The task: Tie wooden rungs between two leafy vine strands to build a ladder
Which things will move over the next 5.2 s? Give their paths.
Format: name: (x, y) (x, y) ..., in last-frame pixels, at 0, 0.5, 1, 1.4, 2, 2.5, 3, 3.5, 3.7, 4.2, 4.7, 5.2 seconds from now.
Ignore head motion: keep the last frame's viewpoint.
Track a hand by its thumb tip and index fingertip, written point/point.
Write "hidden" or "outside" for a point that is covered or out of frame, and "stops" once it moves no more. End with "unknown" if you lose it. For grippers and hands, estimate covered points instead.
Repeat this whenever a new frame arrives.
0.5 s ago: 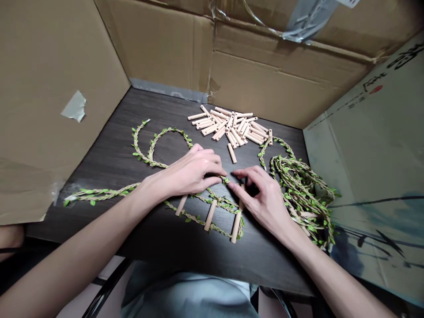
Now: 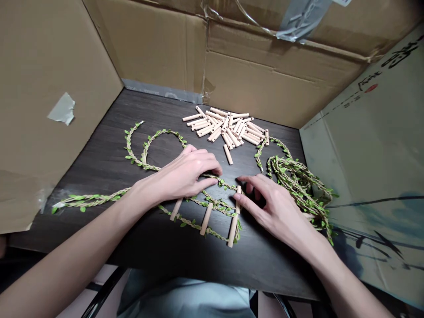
leafy vine strand: (221, 181) (227, 186) (227, 185) (228, 187) (224, 182) (225, 183) (225, 186) stops
left hand: (218, 180)/(220, 178) (218, 216)/(222, 204) (220, 213)/(222, 202) (220, 195)/(221, 197) (211, 198)/(213, 201) (215, 191)/(216, 196) (220, 181)/(222, 182) (219, 180)/(215, 183) (219, 181)/(216, 184) (220, 180)/(216, 183) (218, 179)/(215, 183) (218, 183)/(220, 185)
right hand: (237, 195)/(236, 184) (235, 198)/(238, 189) (237, 197)/(242, 190) (242, 197)/(243, 196) (230, 210)/(233, 213) (234, 206)/(235, 210) (238, 192)/(238, 191) (238, 192)/(240, 193) (237, 193)/(240, 193) (232, 187)/(229, 189) (232, 187)/(230, 192) (236, 187)/(234, 184)

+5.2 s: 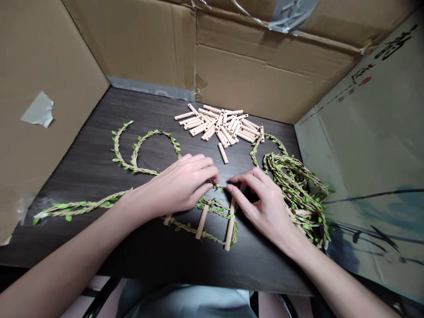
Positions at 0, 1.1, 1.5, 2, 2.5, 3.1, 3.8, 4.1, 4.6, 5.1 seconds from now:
left hand: (213, 183)/(216, 186) (205, 232)/(209, 217) (198, 229)/(203, 219) (205, 199)/(209, 201) (205, 201)/(203, 208) (213, 180)/(214, 181) (214, 178)/(211, 182) (214, 178)/(210, 183) (213, 178)/(210, 183) (220, 184)/(218, 187)
right hand: (232, 187)/(230, 184) (234, 222)/(231, 207) (230, 229)/(230, 211) (231, 229)/(231, 213) (230, 228)/(231, 212) (234, 204)/(230, 197) (226, 187)/(222, 190) stops

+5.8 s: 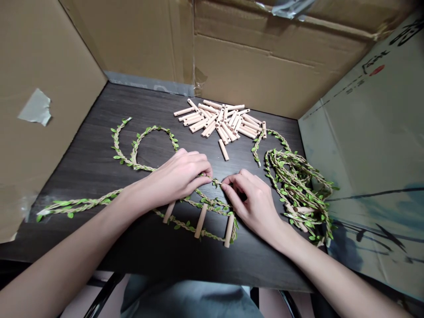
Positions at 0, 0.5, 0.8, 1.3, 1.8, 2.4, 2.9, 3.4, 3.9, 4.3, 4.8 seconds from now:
wooden rung threaded on vine: hidden hidden (235, 201) (236, 196) (235, 197) (235, 198) (235, 198) (233, 196) (231, 198) (223, 198) (223, 198)
wooden rung with holes: (223, 150) (223, 150) (223, 150) (223, 150) (223, 150) (223, 150) (223, 150) (223, 150) (223, 150) (218, 151) (198, 153)
left hand: (212, 179)/(207, 182) (211, 178)/(211, 176) (211, 181)/(214, 175) (210, 211)/(215, 200) (209, 211)/(210, 202) (209, 212)/(210, 204) (209, 212)/(210, 204) (210, 172)/(211, 173) (211, 178)/(212, 172) (195, 151)/(198, 154) (210, 153)/(211, 155)
right hand: (226, 185)/(223, 187) (225, 187)/(224, 188) (235, 184)/(232, 175) (244, 204)/(230, 184) (243, 206)/(230, 188) (243, 206)/(229, 188) (242, 207)/(231, 188) (234, 198)/(231, 186) (235, 177)/(231, 177) (222, 160)/(228, 164) (209, 173)/(210, 163)

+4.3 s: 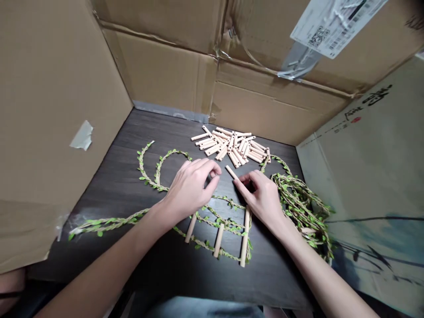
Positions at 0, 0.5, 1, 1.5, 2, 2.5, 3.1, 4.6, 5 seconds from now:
leafy vine strand: (227, 201) (227, 201) (209, 185) (211, 175) (221, 195) (224, 189) (223, 194) (236, 186) (235, 186)
wooden rung with holes: (233, 174) (223, 180) (177, 150) (163, 158) (213, 188) (206, 185) (207, 184) (223, 184) (224, 188)
left hand: (215, 175)/(217, 177) (233, 180)/(231, 180) (178, 151)/(185, 147) (175, 161)/(172, 166) (226, 197)/(222, 200) (213, 194)/(209, 196) (218, 194)/(212, 196) (233, 180)/(236, 182) (233, 183)/(239, 179)
right hand: (235, 182)/(240, 185) (229, 196)/(231, 187) (229, 196)/(234, 202) (233, 195)/(239, 202) (228, 198)/(225, 194) (241, 188)/(242, 190) (235, 195)/(234, 196) (244, 190)/(240, 190) (246, 192)/(242, 196)

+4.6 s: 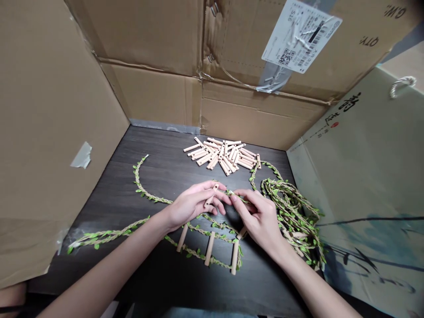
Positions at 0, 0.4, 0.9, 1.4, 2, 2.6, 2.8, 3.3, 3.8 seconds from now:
wooden rung with holes: (212, 194) (213, 198) (219, 201) (221, 203) (215, 201) (205, 196) (204, 196) (204, 195) (204, 200)
left hand: (221, 190)/(225, 191) (221, 192)/(229, 188) (228, 198)/(230, 193) (230, 200)/(230, 195) (226, 204)/(227, 199) (225, 201)/(224, 203) (226, 202)/(227, 198) (226, 203)/(223, 204) (226, 204)/(226, 205)
right hand: (233, 199)/(230, 198) (234, 200)/(231, 204) (230, 202)/(226, 203) (230, 202)/(226, 204) (229, 204)/(225, 205) (229, 209)/(226, 205) stops

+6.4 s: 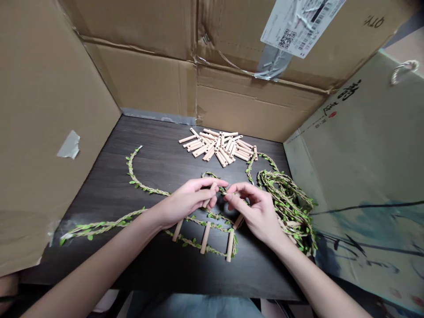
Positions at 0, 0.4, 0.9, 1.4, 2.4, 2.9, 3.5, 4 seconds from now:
wooden rung with holes: (210, 194) (217, 199) (219, 201) (217, 200) (217, 196) stops
left hand: (219, 192)/(229, 187) (228, 199)/(231, 186) (228, 201)/(225, 189) (228, 202)/(222, 192) (227, 200)/(221, 189) (227, 200)/(222, 188) (228, 201)/(221, 189) (227, 196)/(218, 187)
right hand: (226, 196)/(227, 198) (227, 196)/(227, 197) (227, 194)/(226, 196) (226, 195)/(225, 197) (225, 194)/(223, 196) (226, 194)/(223, 194) (225, 194)/(223, 197) (213, 211)/(220, 179)

